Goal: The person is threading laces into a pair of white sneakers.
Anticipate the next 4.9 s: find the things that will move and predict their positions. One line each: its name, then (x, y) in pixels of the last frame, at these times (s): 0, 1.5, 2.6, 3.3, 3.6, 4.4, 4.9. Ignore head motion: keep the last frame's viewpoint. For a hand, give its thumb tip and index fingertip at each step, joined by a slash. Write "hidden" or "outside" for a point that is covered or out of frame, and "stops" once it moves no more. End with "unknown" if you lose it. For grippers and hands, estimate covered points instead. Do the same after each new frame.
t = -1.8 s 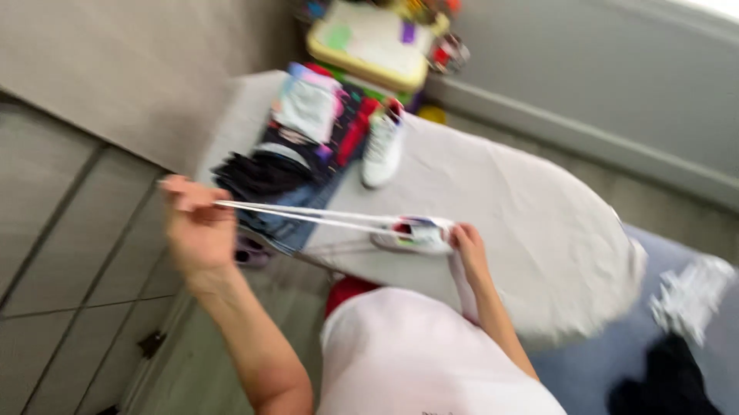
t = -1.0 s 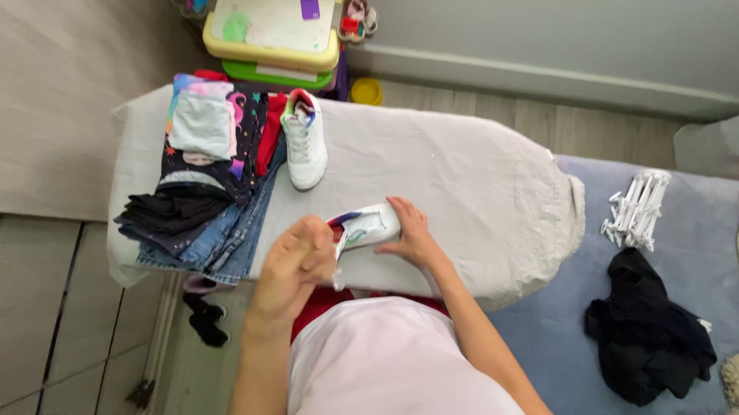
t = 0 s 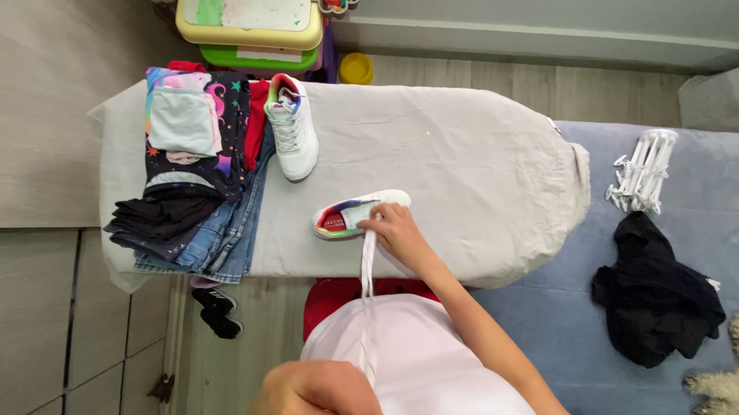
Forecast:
white shoelace: (368, 277) (384, 234) (398, 209) (374, 194) (373, 193) stops
left hand: (347, 401)/(349, 398) (380, 233)/(381, 232) (354, 143)/(344, 133) (384, 217)/(381, 211) (387, 223)/(387, 208) (376, 217)/(380, 218) (380, 221)/(385, 218)
right hand: (371, 233)/(360, 226) (391, 226)/(387, 233) (463, 412)/(473, 411) (417, 241)/(408, 217) (411, 235)/(413, 209) (397, 226)/(398, 220) (393, 225)/(396, 222)

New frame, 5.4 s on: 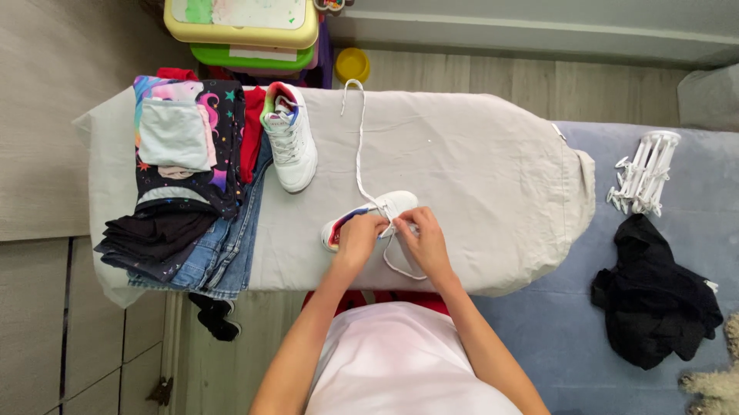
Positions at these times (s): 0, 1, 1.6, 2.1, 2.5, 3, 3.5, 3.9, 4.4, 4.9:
white sneaker with rainbow collar: (371, 218) (370, 217) (366, 221) (361, 220) (363, 216) (358, 219) (348, 230) (343, 234) (348, 228) (347, 226)
white shoelace: (372, 202) (381, 204) (361, 228) (359, 220) (366, 203) (366, 203) (357, 215) (355, 208) (385, 193) (432, 179)
left hand: (388, 225)/(387, 225) (367, 223)/(369, 220) (202, 284)/(202, 280) (232, 254)/(222, 243) (362, 226)/(357, 219) (353, 222)/(354, 228) (320, 224)/(332, 227) (325, 215)/(317, 222) (376, 211)/(373, 211) (365, 194)/(360, 200)
right hand: (394, 223)/(399, 219) (393, 204)/(390, 213) (404, 198)/(400, 193) (395, 219)/(386, 211) (400, 218)/(391, 200) (384, 225)/(395, 188) (377, 242)/(384, 213) (358, 215)/(353, 212) (407, 175)/(397, 174) (565, 152)/(549, 152)

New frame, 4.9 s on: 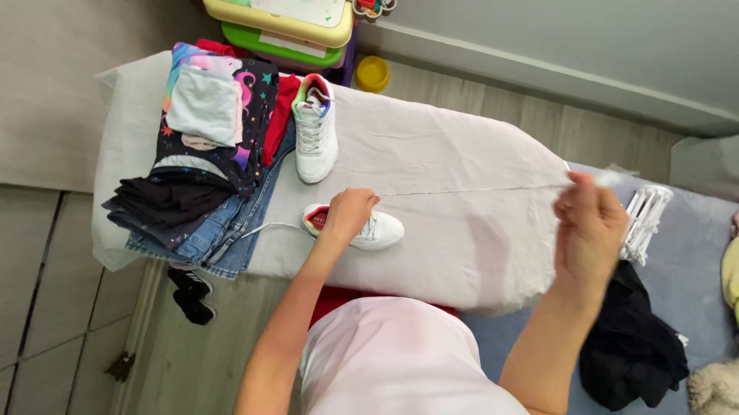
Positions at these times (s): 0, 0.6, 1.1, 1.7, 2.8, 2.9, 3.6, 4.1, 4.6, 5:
white sneaker with rainbow collar: (356, 227) (357, 229) (357, 229) (358, 226) (360, 227) (361, 226) (358, 227) (351, 231) (348, 234) (344, 238)
white shoelace: (450, 191) (426, 199) (376, 186) (380, 192) (379, 195) (381, 194) (383, 200) (342, 222) (301, 239) (286, 246)
left hand: (378, 198)/(372, 203) (428, 221)/(429, 231) (377, 164)/(371, 160) (371, 228)/(363, 218) (367, 216)/(369, 213) (366, 217)/(368, 215) (367, 219)/(366, 217) (266, 242)/(275, 233) (161, 268)/(169, 289) (136, 281)/(147, 279)
right hand: (586, 182)/(570, 180) (440, 169)/(430, 164) (392, 205)/(387, 201) (382, 206)/(380, 204) (375, 225)/(376, 220) (374, 225)/(375, 221) (388, 204)/(375, 214) (392, 201)/(377, 208) (391, 204)/(376, 214) (377, 222)/(370, 212)

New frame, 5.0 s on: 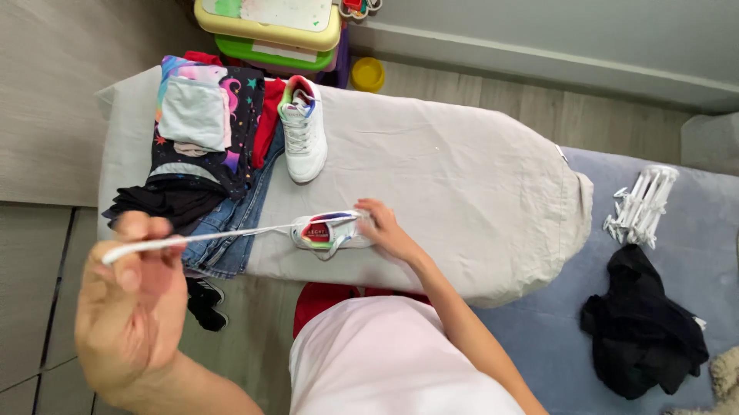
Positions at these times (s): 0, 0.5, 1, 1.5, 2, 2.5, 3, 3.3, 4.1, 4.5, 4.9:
white sneaker with rainbow collar: (336, 232) (335, 232) (334, 224) (341, 220) (347, 220) (347, 220) (349, 218) (347, 215) (347, 220) stops
white shoelace: (260, 231) (264, 284) (344, 287) (367, 259) (367, 252) (357, 212) (358, 222) (363, 218) (352, 215) stops
left hand: (117, 267)/(127, 266) (75, 383)/(81, 404) outside (341, 232)/(334, 229) (334, 212)/(327, 220) (305, 132)/(330, 105) (360, 214)/(348, 219) (358, 194)/(355, 196) (336, 221)/(339, 224) (345, 234)/(351, 230) (346, 235)/(353, 230)
right hand: (367, 215)/(361, 206) (352, 248)/(351, 213) (352, 248)/(362, 217) (383, 318)/(365, 304) (410, 311)/(386, 301) (362, 366)/(337, 359) (364, 369)/(341, 364) (360, 357)/(342, 355) (379, 240)/(381, 236) (363, 240)/(367, 239) (366, 245)/(371, 243)

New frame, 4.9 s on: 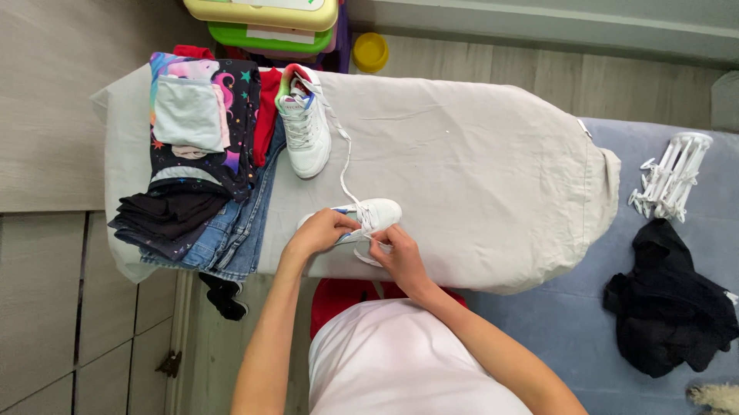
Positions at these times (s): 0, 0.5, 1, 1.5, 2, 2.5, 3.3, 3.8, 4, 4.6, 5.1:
white shoelace: (358, 212) (360, 210) (363, 209) (367, 210) (367, 209) (366, 207) (366, 206) (366, 206) (364, 208) (338, 233) (302, 239)
left hand: (350, 232)/(357, 226) (366, 227)/(359, 229) (358, 228)/(354, 224) (360, 233)/(355, 219) (355, 235)/(357, 217) (350, 231)/(353, 222) (359, 234)/(365, 228) (348, 231)/(351, 230) (334, 231)/(337, 230) (187, 278)/(194, 276) (104, 290)/(96, 297)
right hand: (370, 243)/(376, 241) (366, 244)/(368, 242) (371, 241)/(375, 238) (369, 241)/(373, 239) (369, 240)/(374, 240) (370, 240)/(375, 239) (365, 240)/(367, 238) (361, 234)/(365, 229) (368, 227)/(368, 232) (373, 231)/(366, 239) (382, 235)/(364, 230)

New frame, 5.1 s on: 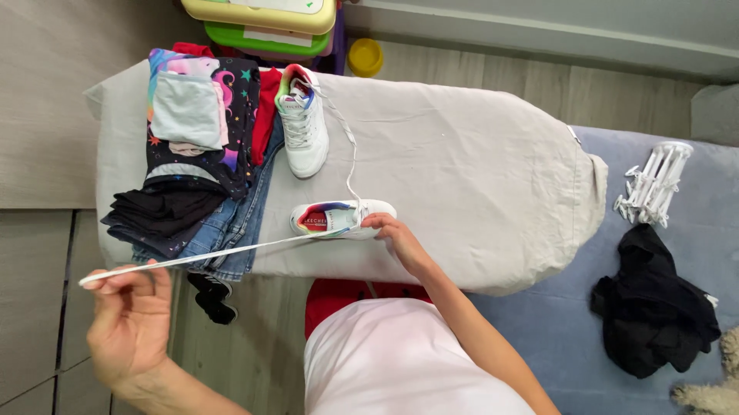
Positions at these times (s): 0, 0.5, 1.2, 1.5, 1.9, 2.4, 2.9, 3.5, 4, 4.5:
white shoelace: (303, 237) (329, 220) (361, 197) (362, 205) (372, 188) (369, 203) (357, 197) (355, 204) stops
left hand: (103, 285)/(95, 291) (212, 221)/(211, 223) (344, 235)/(345, 217) (363, 233)/(357, 231) (369, 209)/(359, 211) (387, 186)/(386, 186) (357, 149)/(350, 148) (346, 228)/(344, 227) (353, 228)/(350, 224) (353, 228)/(350, 223)
right hand: (381, 236)/(363, 231) (369, 210)/(369, 202) (365, 183)/(361, 184) (369, 171)/(367, 171) (414, 148)/(402, 128) (394, 210)/(396, 206) (367, 225)/(360, 221) (374, 218)/(370, 216) (368, 214)/(367, 210) (362, 216)/(361, 213)

